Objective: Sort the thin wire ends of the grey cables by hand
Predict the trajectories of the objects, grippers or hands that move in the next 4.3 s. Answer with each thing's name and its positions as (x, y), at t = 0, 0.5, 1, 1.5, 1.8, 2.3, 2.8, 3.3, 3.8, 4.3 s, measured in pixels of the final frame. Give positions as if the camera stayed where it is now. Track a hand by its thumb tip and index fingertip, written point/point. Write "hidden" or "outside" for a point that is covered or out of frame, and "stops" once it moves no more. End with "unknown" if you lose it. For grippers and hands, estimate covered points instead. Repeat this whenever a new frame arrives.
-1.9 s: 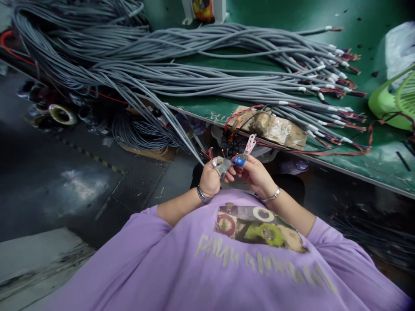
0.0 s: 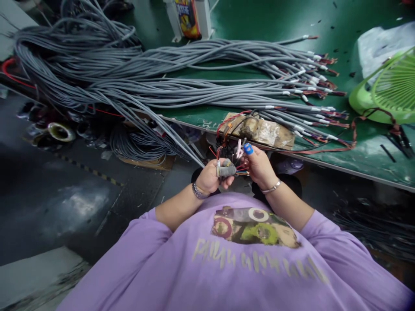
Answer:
right hand: (246, 143)/(242, 154) (248, 134)/(237, 145) (249, 134)/(236, 146) (251, 135)/(238, 147) (251, 136)/(239, 151) (248, 134)/(237, 146) (254, 137)/(238, 152) (250, 136)/(237, 152) stops

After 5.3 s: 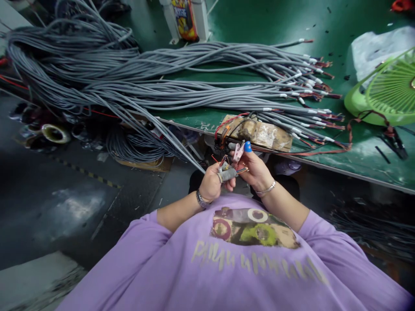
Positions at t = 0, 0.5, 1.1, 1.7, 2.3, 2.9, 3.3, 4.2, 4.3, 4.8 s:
left hand: (236, 169)/(231, 175) (233, 172)/(228, 178) (235, 164)/(231, 169) (234, 166)/(230, 171) (231, 167)/(230, 171) (231, 166)/(229, 169) (230, 167)/(229, 171) (240, 177)/(234, 183) (235, 171)/(230, 177) (235, 179)/(231, 185)
right hand: (245, 139)/(236, 149) (252, 137)/(236, 151) (249, 137)/(232, 151) (247, 136)/(236, 148) (248, 139)/(236, 148) (248, 137)/(232, 149) (249, 136)/(237, 149) (231, 168)/(232, 170) (235, 165)/(234, 169) (227, 170)/(229, 172)

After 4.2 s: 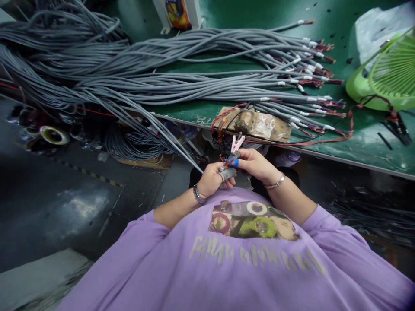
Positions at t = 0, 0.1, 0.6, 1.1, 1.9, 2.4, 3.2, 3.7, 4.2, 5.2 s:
bunch of grey cables with thin wire ends: (225, 166) (222, 163) (222, 167) (215, 164) (211, 161) (217, 163) (213, 162) stops
left hand: (238, 170)/(233, 176) (232, 164)/(229, 171) (234, 172)/(230, 178) (225, 164)/(225, 169) (219, 159)/(217, 165) (227, 162)/(225, 168) (222, 161)/(220, 165) stops
right hand: (229, 161)/(230, 163) (232, 158)/(232, 162) (224, 164)/(227, 165) (224, 160)/(227, 162) (234, 153)/(238, 156) (224, 157)/(229, 160) (223, 161)/(229, 161) (227, 161)/(226, 159) (224, 158)/(230, 161) (224, 162)/(230, 163)

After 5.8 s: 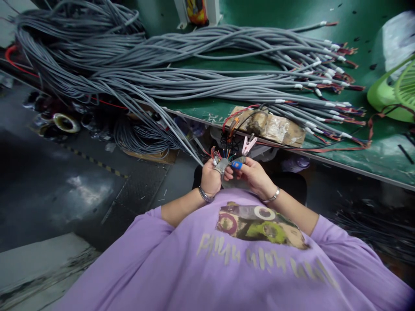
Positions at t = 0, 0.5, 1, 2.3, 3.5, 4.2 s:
bunch of grey cables with thin wire ends: (220, 160) (221, 160) (226, 161) (229, 160) stops
left hand: (230, 158)/(225, 163) (230, 159)/(226, 164) (235, 162)/(230, 166) (242, 163)/(235, 168) (244, 163)/(238, 169) (242, 159)/(236, 165)
right hand: (232, 163)/(238, 165) (233, 162)/(237, 165) (247, 149)/(251, 157) (259, 136)/(246, 146) (263, 129)/(244, 142) (259, 136)/(250, 149)

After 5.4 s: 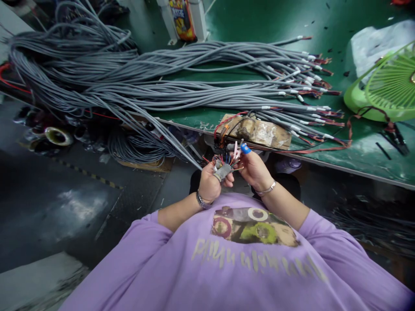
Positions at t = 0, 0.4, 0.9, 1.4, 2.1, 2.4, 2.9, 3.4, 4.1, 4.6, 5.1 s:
left hand: (231, 164)/(227, 170) (233, 163)/(229, 168) (228, 166)/(225, 171) (234, 168)/(228, 168) (230, 173)/(227, 173) (229, 168)/(224, 169) (231, 167)/(227, 167) (232, 171)/(226, 173) (230, 173)/(225, 174) (232, 177)/(226, 177) (228, 167)/(227, 172)
right hand: (243, 141)/(236, 151) (245, 135)/(235, 148) (252, 136)/(236, 150) (247, 136)/(234, 150) (251, 137)/(237, 149) (246, 139)/(236, 150) (247, 138)/(239, 152) (245, 133)/(237, 146) (250, 137)/(235, 149) (230, 167)/(228, 166) (231, 168)/(231, 165)

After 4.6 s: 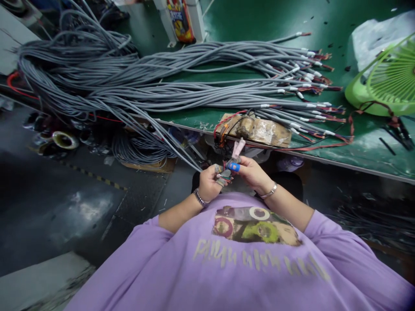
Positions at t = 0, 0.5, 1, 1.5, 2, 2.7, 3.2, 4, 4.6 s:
bunch of grey cables with thin wire ends: (223, 171) (219, 165) (219, 165) (222, 167) (221, 167) (223, 163) (223, 165) (224, 162) (223, 166)
left hand: (232, 176)/(227, 176) (228, 166)/(228, 171) (229, 167)/(229, 172) (231, 169)/(233, 172) (229, 168)/(230, 172) (231, 164)/(230, 166) (233, 167)/(230, 171) (233, 162)/(233, 169) (233, 169)/(230, 175)
right hand: (230, 166)/(228, 165) (230, 167)/(231, 164) (235, 155)/(236, 160) (228, 162)/(234, 167) (229, 164)/(233, 166) (243, 135)/(236, 148) (251, 133)/(236, 148) (248, 134)/(234, 148) (252, 135)/(236, 149)

